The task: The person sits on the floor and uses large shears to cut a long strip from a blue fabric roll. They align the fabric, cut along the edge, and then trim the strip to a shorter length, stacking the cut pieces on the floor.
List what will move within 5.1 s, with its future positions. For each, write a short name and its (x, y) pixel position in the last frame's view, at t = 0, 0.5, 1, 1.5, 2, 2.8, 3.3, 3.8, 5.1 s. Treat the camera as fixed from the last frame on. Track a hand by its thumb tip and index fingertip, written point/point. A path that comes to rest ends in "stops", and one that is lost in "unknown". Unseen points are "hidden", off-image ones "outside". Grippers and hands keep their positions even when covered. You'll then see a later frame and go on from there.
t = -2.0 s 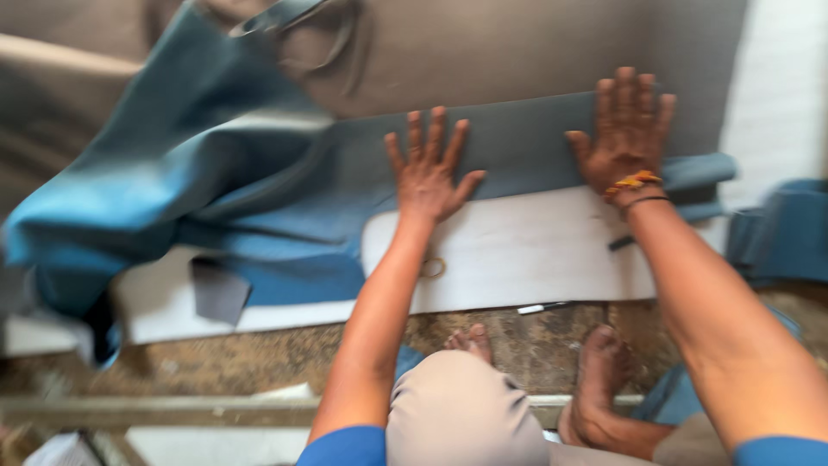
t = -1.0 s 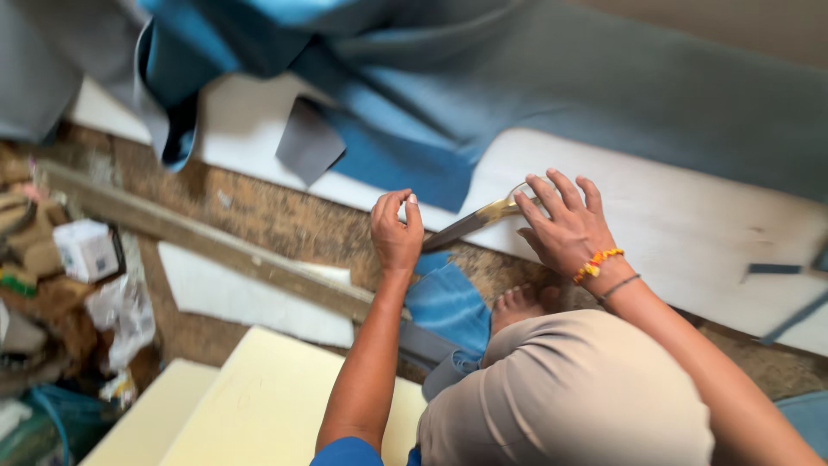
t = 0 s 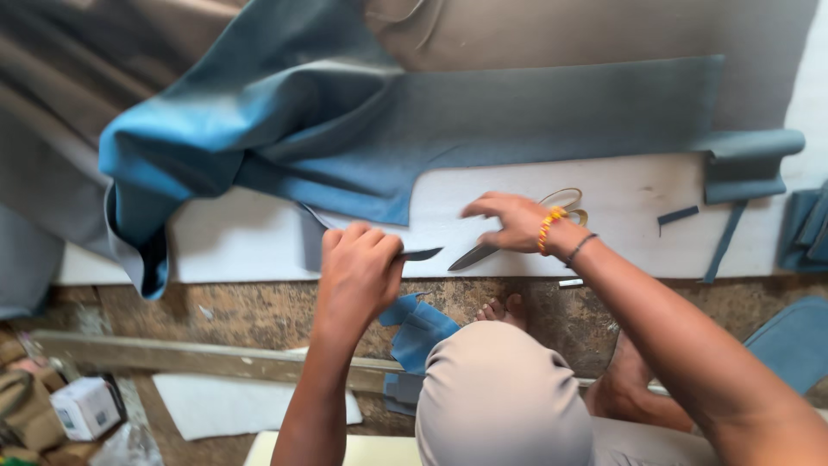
long blue fabric strip with grey backing and a rounded corner: (347, 241) (433, 150) (478, 178) (579, 89) (573, 108) (578, 107) (578, 109) (577, 112) (587, 100)
left hand: (400, 258)/(396, 257) (350, 97)/(350, 101) (400, 121)/(376, 100) (413, 95)/(415, 81) (445, 110)/(429, 106) (439, 100)/(434, 104) (439, 100)/(433, 104) (444, 105)/(433, 102) (428, 110)/(432, 96)
right hand: (482, 245)/(464, 217) (624, 132)/(555, 177) (604, 230)/(596, 216) (780, 102)/(779, 95) (717, 123)/(733, 115) (735, 116)/(739, 111) (732, 115)/(738, 109) (722, 114)/(748, 101) (746, 122)/(745, 106)

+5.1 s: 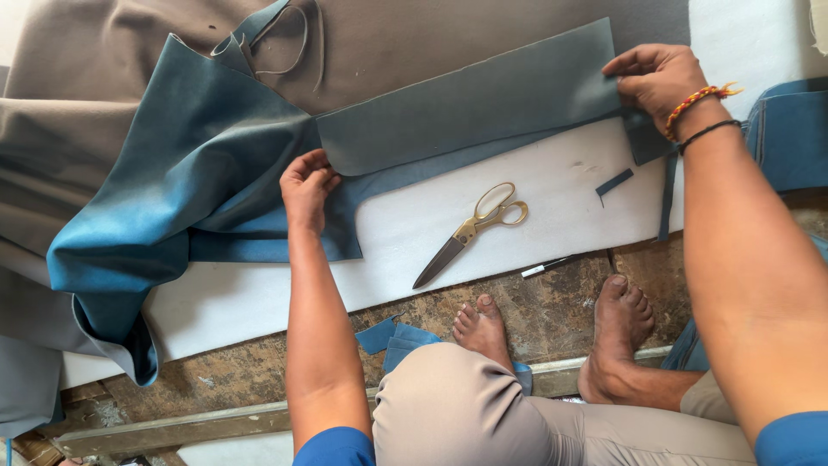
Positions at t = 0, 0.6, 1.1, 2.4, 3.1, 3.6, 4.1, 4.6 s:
large brass-handled shears: (466, 232) (466, 232) (466, 232) (466, 232) (466, 232) (466, 232) (466, 232) (452, 251)
long blue fabric strip with grey backing and a rounded corner: (468, 104) (462, 113) (464, 111) (461, 115) (472, 114) (462, 135) stops
left hand: (323, 164)/(324, 149) (334, 160)/(323, 157) (330, 160)/(316, 159) (360, 151)/(341, 144) (501, 139)/(480, 88) (495, 139)/(470, 89) (409, 170)/(364, 138) (381, 181)/(333, 153)
right hand: (614, 80)/(606, 66) (600, 80)/(618, 73) (602, 81)/(619, 71) (600, 69)/(611, 63) (510, 116)/(531, 62) (509, 116)/(528, 64) (491, 240)/(473, 233) (494, 239)/(476, 226)

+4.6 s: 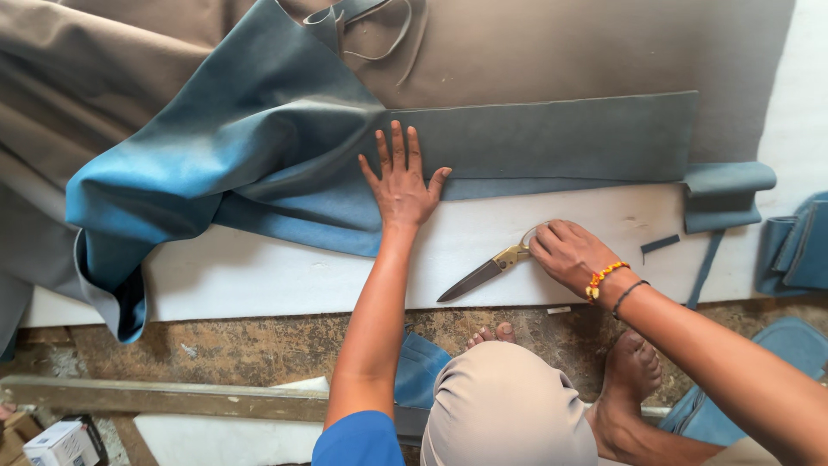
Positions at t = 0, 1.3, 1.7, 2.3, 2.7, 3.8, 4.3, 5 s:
large brass-handled shears: (507, 258) (553, 315) (691, 332) (633, 312) (636, 302) (650, 291) (651, 283) (655, 265)
left hand: (448, 167)/(408, 126) (636, 178)/(653, 126) (699, 173)/(729, 132) (697, 178)/(712, 115) (693, 183)/(699, 122) (692, 189)/(684, 132) stops
right hand: (552, 256)/(538, 239) (605, 343)/(602, 339) (687, 378)/(716, 399) (640, 338)/(640, 347) (648, 323)/(646, 334) (655, 307)/(659, 321) (652, 296)/(659, 316) (658, 278)/(659, 299)

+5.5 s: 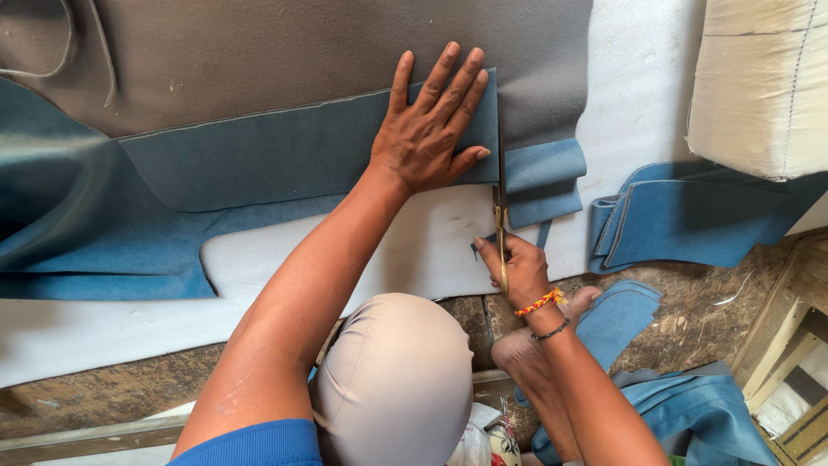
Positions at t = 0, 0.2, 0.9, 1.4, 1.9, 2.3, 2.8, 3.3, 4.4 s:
large brass-handled shears: (499, 212) (502, 210) (503, 202) (506, 199) (520, 188) (632, 171) (679, 189) (700, 146) (688, 122)
left hand: (494, 154)/(485, 76) (495, 154)/(486, 75) (496, 155)/(487, 79) (496, 154)/(488, 77) (501, 141)/(500, 62) (545, 109)/(548, 15) (525, 208)/(525, 194) (645, 200)/(628, 146) (634, 204)/(651, 175)
right hand: (476, 244)/(490, 265) (477, 244)/(490, 260) (477, 226)/(496, 253) (483, 227)/(497, 249) (495, 224)/(509, 242) (632, 210)/(646, 248) (667, 245)/(687, 265) (729, 192)/(773, 215) (727, 148)/(793, 173)

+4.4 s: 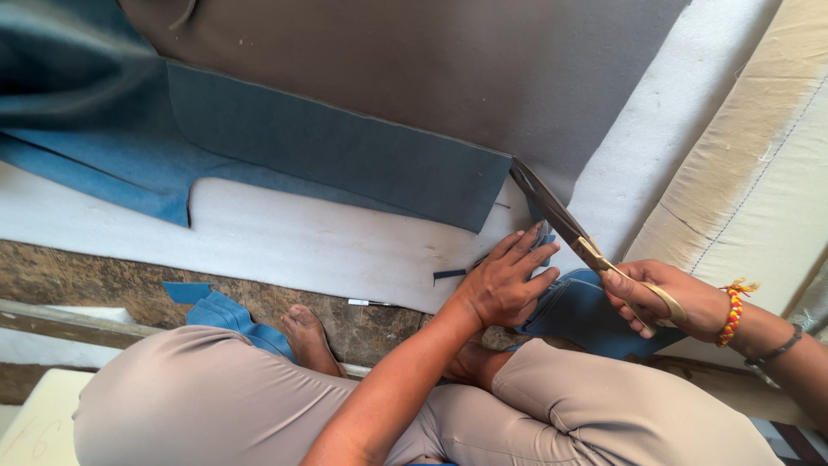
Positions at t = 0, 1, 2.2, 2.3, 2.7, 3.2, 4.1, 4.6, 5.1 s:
large brass-handled shears: (586, 250) (601, 192) (585, 176) (569, 174) (549, 167) (555, 164) (543, 154) (534, 153) (572, 166)
left hand: (535, 289)/(553, 274) (487, 170)/(448, 128) (487, 164)/(448, 121) (487, 165)/(446, 122) (483, 168)/(434, 124) (486, 169)/(441, 128) (483, 165)/(434, 125) stops
right hand: (604, 274)/(624, 306) (609, 239)/(657, 235) (588, 224)/(637, 215) (576, 221)/(626, 210) (556, 212)/(606, 199) (562, 207)/(604, 196) (553, 192)/(586, 183) (541, 195)/(584, 182) (576, 207)/(623, 197)

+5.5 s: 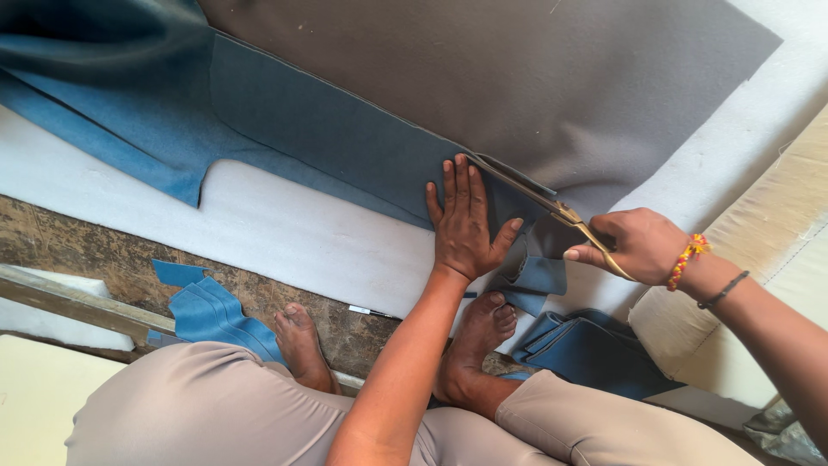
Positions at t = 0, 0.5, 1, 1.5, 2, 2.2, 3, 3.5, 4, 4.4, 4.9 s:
large brass-handled shears: (567, 214) (552, 202) (554, 202) (549, 199) (537, 185) (539, 184) (529, 164) (518, 156) (499, 141) (477, 127) (454, 108)
left hand: (517, 221)/(469, 168) (519, 222)/(469, 167) (518, 223)/(471, 169) (523, 227)/(475, 170) (523, 228)/(479, 171) (498, 209)/(457, 164) (419, 132)/(377, 94) (413, 126)/(354, 88) (428, 133)/(382, 94) stops
right hand: (570, 258)/(605, 250) (553, 244)/(585, 236) (554, 241)/(581, 233) (551, 242)/(587, 234) (539, 226)/(582, 223) (543, 229)/(583, 222) (534, 211)/(579, 207) (520, 201)/(562, 194) (500, 188)/(550, 185) (479, 174)/(532, 168) (453, 158)/(503, 150)

